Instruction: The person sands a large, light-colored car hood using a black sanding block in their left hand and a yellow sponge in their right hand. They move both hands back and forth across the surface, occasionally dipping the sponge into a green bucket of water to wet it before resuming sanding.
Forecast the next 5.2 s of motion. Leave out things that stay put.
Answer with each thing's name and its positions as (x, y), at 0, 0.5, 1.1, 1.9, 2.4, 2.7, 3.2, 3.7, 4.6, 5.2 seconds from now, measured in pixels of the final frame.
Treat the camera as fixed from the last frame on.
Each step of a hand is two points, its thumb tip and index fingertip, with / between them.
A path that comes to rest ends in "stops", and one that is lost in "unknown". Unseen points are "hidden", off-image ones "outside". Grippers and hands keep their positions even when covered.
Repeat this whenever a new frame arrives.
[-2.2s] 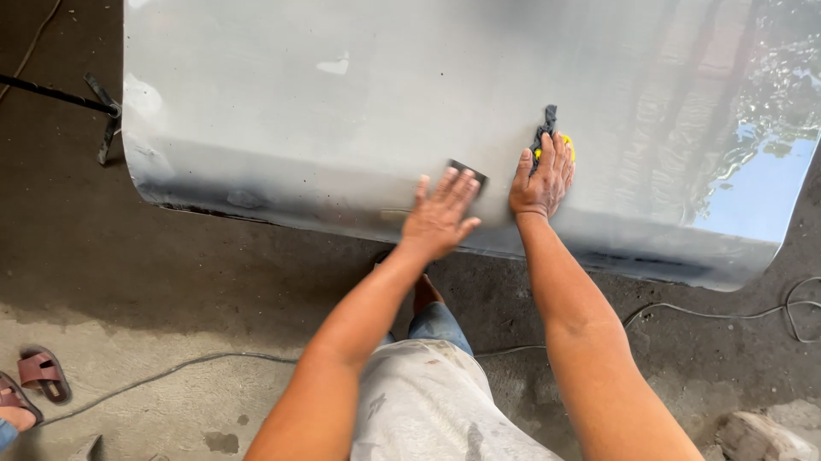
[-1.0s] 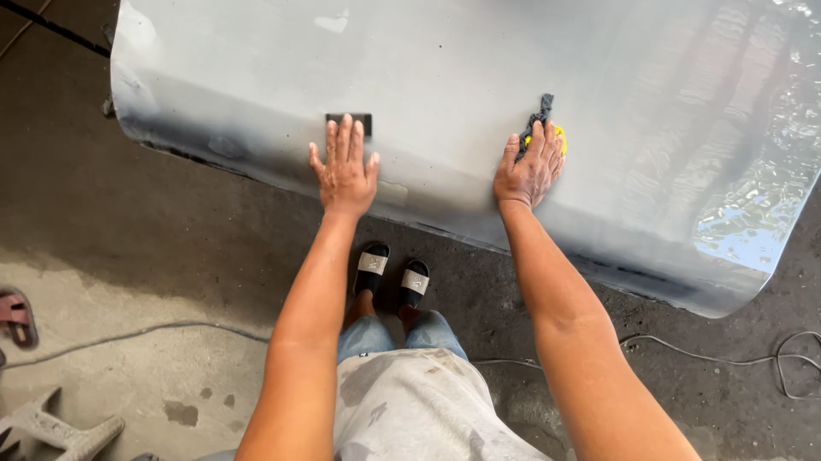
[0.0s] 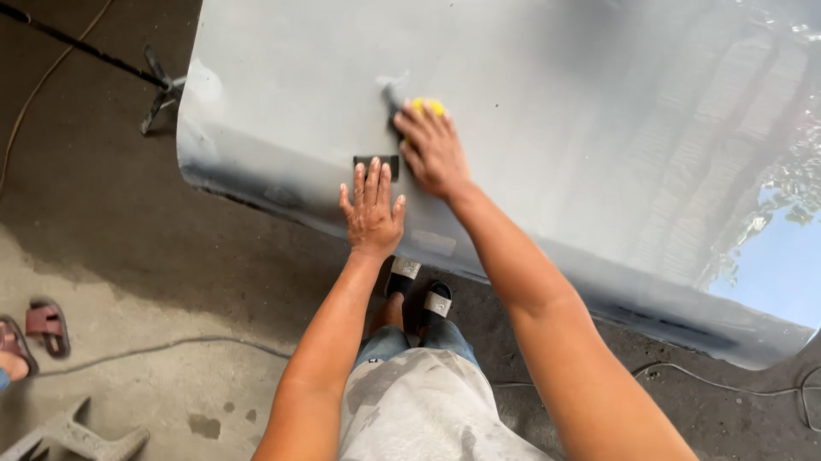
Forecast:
black sanding block: (376, 168) (507, 187) (499, 96) (560, 146) (528, 181) (412, 124) (394, 151) (398, 153) (502, 203) (517, 188)
yellow sponge with dark gray rag: (413, 115) (606, 182) (617, 182) (614, 182) (615, 180) (612, 181) (611, 181) (609, 177) (615, 230) (635, 227)
left hand: (402, 198)/(385, 166) (503, 219)/(507, 176) (506, 142)/(503, 95) (553, 201)/(568, 155) (519, 222)/(529, 176) (446, 154)/(420, 119) (434, 177)/(403, 144) (432, 186)/(406, 151) (499, 240)/(496, 196) (516, 228)/(521, 188)
right hand: (404, 148)/(399, 117) (589, 184)/(616, 168) (592, 184)/(621, 168) (590, 184)/(618, 168) (590, 183)/(619, 168) (589, 182)/(616, 167) (587, 183)/(615, 168) (585, 177)/(614, 163) (594, 231)/(612, 215) (608, 226)/(638, 213)

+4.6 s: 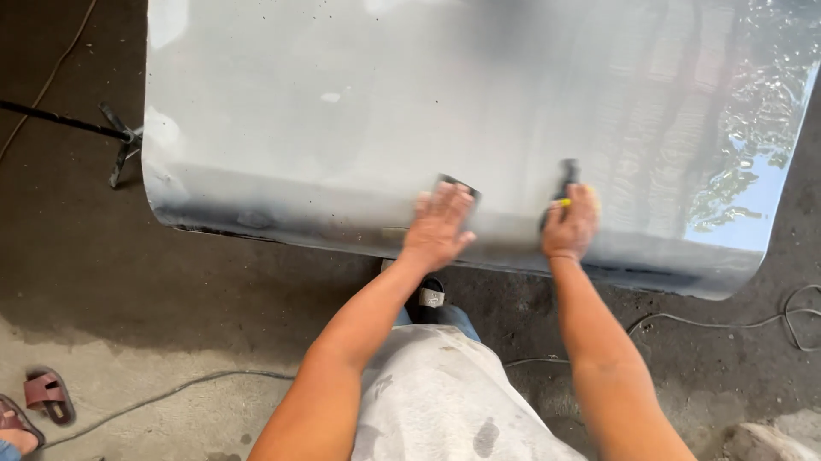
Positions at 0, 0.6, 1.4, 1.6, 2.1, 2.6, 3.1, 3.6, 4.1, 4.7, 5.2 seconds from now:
black sanding block: (458, 192) (474, 176) (370, 130) (518, 185) (462, 142) (465, 146) (497, 151) (449, 160) (402, 158) (416, 149) (418, 142)
yellow sponge with dark gray rag: (571, 199) (590, 193) (584, 187) (583, 188) (582, 186) (579, 187) (577, 184) (569, 180) (565, 177) (567, 177) (558, 183)
left hand: (462, 228)/(451, 187) (476, 213)/(474, 174) (408, 155)/(374, 127) (510, 216)/(509, 175) (481, 182)/(464, 156) (488, 185)/(467, 148) (513, 203)/(498, 153) (478, 204)/(448, 161) (435, 189)/(403, 156) (449, 183)/(417, 149) (453, 175)/(424, 142)
right hand: (552, 203)/(566, 184) (565, 196)/(591, 179) (559, 197)/(580, 175) (558, 199)/(579, 177) (558, 198)/(578, 175) (556, 197)/(576, 175) (554, 196)/(575, 174) (542, 191)/(564, 168) (541, 191)/(560, 166) (543, 191)/(562, 166) (552, 192)/(557, 173)

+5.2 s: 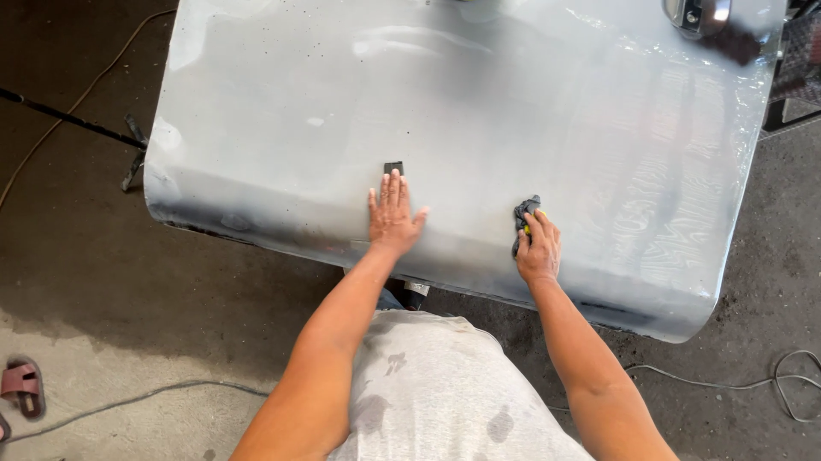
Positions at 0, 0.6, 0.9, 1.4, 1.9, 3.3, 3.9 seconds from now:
black sanding block: (394, 175) (443, 200) (452, 203) (557, 229) (581, 256) (581, 251) (639, 265)
yellow sponge with dark gray rag: (527, 224) (386, 188) (380, 182) (384, 189) (389, 189) (515, 201) (623, 242)
left hand: (428, 208)/(405, 176) (392, 184)/(396, 174) (396, 209)/(379, 172) (401, 210)/(382, 176) (406, 209)/(390, 177) (525, 223)/(522, 194) (623, 265)/(631, 238)
right hand: (521, 232)/(527, 214) (404, 202)/(414, 174) (411, 226)/(438, 195) (506, 239)/(538, 221) (540, 259)/(574, 244) (582, 261)/(581, 249) (634, 270)/(637, 256)

